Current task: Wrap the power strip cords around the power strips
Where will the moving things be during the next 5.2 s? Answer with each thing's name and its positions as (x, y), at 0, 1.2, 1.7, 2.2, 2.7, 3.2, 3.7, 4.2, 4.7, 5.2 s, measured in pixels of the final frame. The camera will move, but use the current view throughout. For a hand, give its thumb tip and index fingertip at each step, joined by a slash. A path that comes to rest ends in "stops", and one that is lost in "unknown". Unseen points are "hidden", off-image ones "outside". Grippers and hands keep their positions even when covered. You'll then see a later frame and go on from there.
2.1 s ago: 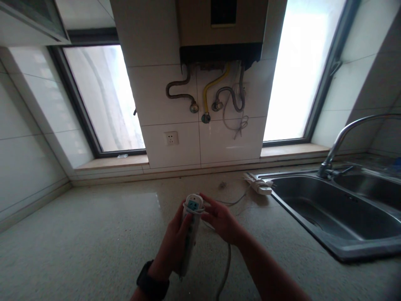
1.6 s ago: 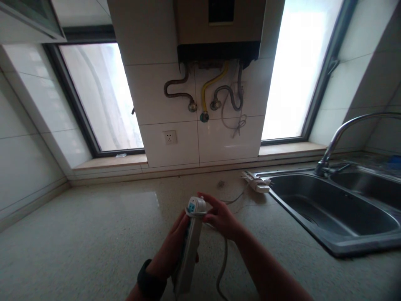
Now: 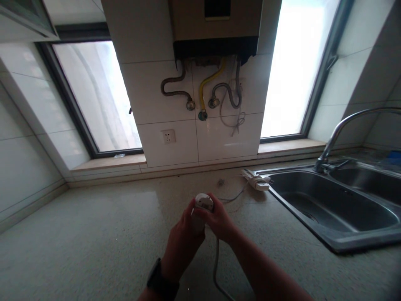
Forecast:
white power strip with blue sockets and grey cord: (199, 217) (194, 220) (194, 212) (192, 215) (191, 233) (182, 250) (185, 248) (195, 225) (188, 212) (187, 214)
left hand: (198, 229)/(192, 201) (199, 230)/(184, 199) (190, 222)/(186, 197) (193, 224)/(183, 196) (197, 236)/(192, 201) (185, 248)/(193, 228) (186, 245)/(198, 229) (187, 219)/(182, 199) (186, 225)/(178, 202) (190, 228)/(174, 201)
right hand: (195, 211)/(201, 205) (199, 212)/(198, 195) (196, 209)/(198, 193) (194, 213)/(194, 196) (205, 220)/(197, 198) (197, 225)/(189, 216) (196, 213)/(194, 218) (202, 207)/(201, 204) (194, 212)/(191, 207) (195, 214)/(190, 205)

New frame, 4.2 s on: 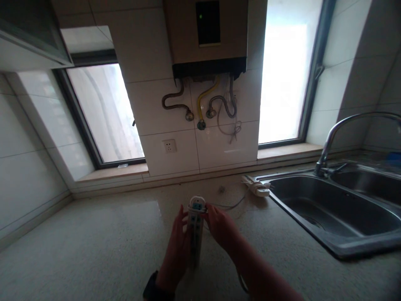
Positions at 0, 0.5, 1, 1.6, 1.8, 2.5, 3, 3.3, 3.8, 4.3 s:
white power strip with blue sockets and grey cord: (196, 232) (190, 219) (188, 221) (194, 247) (193, 249) (196, 257) (200, 226) (198, 219) (193, 222) (193, 238)
left hand: (189, 226)/(183, 206) (187, 232)/(179, 209) (192, 235)/(176, 209) (200, 242)/(195, 215) (202, 247)/(201, 226) (198, 258)/(212, 236) (198, 232)/(190, 210) (195, 233)/(194, 207) (198, 229)/(186, 206) unknown
right hand: (203, 214)/(202, 211) (195, 219)/(192, 214) (196, 221)/(191, 212) (201, 219)/(198, 207) (201, 221)/(199, 201) (201, 230)/(199, 224) (202, 210)/(204, 208) (194, 218)/(197, 212) (202, 223)/(199, 218) (199, 217)/(201, 220)

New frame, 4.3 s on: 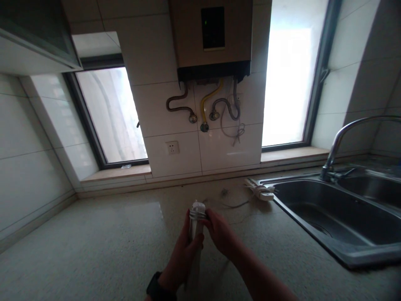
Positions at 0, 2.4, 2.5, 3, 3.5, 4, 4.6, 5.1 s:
white power strip with blue sockets and grey cord: (195, 241) (196, 256) (197, 250) (201, 225) (192, 230) (197, 243) (200, 256) (194, 261)

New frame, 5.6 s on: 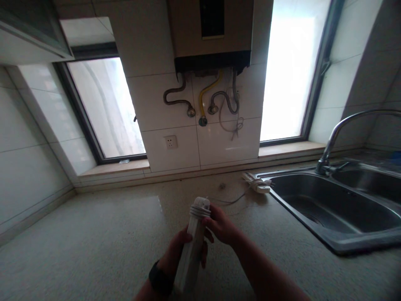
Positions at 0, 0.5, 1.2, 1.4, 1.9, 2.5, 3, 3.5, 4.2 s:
white power strip with blue sockets and grey cord: (192, 247) (200, 218) (192, 216) (194, 218) (195, 224) (196, 226) (194, 234) (191, 241) (189, 247)
left hand: (191, 234)/(206, 231) (199, 229)/(192, 203) (196, 228)/(184, 202) (198, 231)/(188, 203) (200, 232)/(188, 202) (201, 231)/(188, 202) (199, 235)/(188, 205) (190, 235)/(190, 206) (187, 235)/(205, 230)
right hand: (201, 220)/(196, 213) (201, 208)/(207, 205) (197, 217)/(199, 211) (198, 217)/(201, 211) (200, 212)/(204, 211) (199, 213)/(201, 202) (201, 216)/(201, 199) (203, 221)/(196, 207) (204, 222)/(201, 198)

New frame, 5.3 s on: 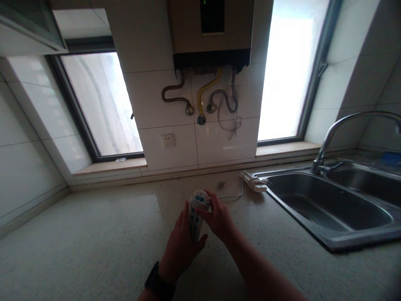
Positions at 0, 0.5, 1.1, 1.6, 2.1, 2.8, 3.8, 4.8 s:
white power strip with blue sockets and grey cord: (197, 217) (196, 211) (191, 213) (189, 215) (191, 221) (191, 235) (190, 250) (198, 217)
left hand: (201, 236)/(188, 203) (195, 227)/(189, 204) (195, 222)/(185, 202) (192, 227)/(183, 200) (197, 230)/(192, 204) (195, 234)/(197, 221) (190, 246)/(206, 226) (198, 231)/(191, 204)
right hand: (198, 210)/(204, 193) (191, 211)/(201, 194) (192, 215)/(197, 193) (194, 216)/(195, 192) (197, 216)/(197, 193) (200, 216)/(196, 200) (207, 236)/(195, 200) (201, 208)/(204, 202)

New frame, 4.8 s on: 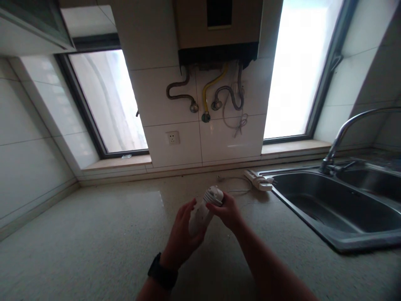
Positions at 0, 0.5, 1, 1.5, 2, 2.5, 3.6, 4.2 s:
white power strip with blue sockets and grey cord: (202, 213) (205, 208) (203, 209) (197, 211) (196, 225) (196, 231) (196, 217) (201, 225)
left hand: (202, 227)/(196, 200) (197, 226)/(202, 202) (199, 221)/(200, 200) (202, 217)/(195, 198) (201, 217)/(199, 208) (198, 220)/(200, 207) unknown
right hand: (206, 205)/(209, 199) (200, 206)/(206, 200) (196, 209)/(202, 199) (201, 217)/(199, 194) (204, 212)/(198, 191) (203, 213)/(201, 189) (205, 208)/(203, 193) (202, 209)/(201, 195)

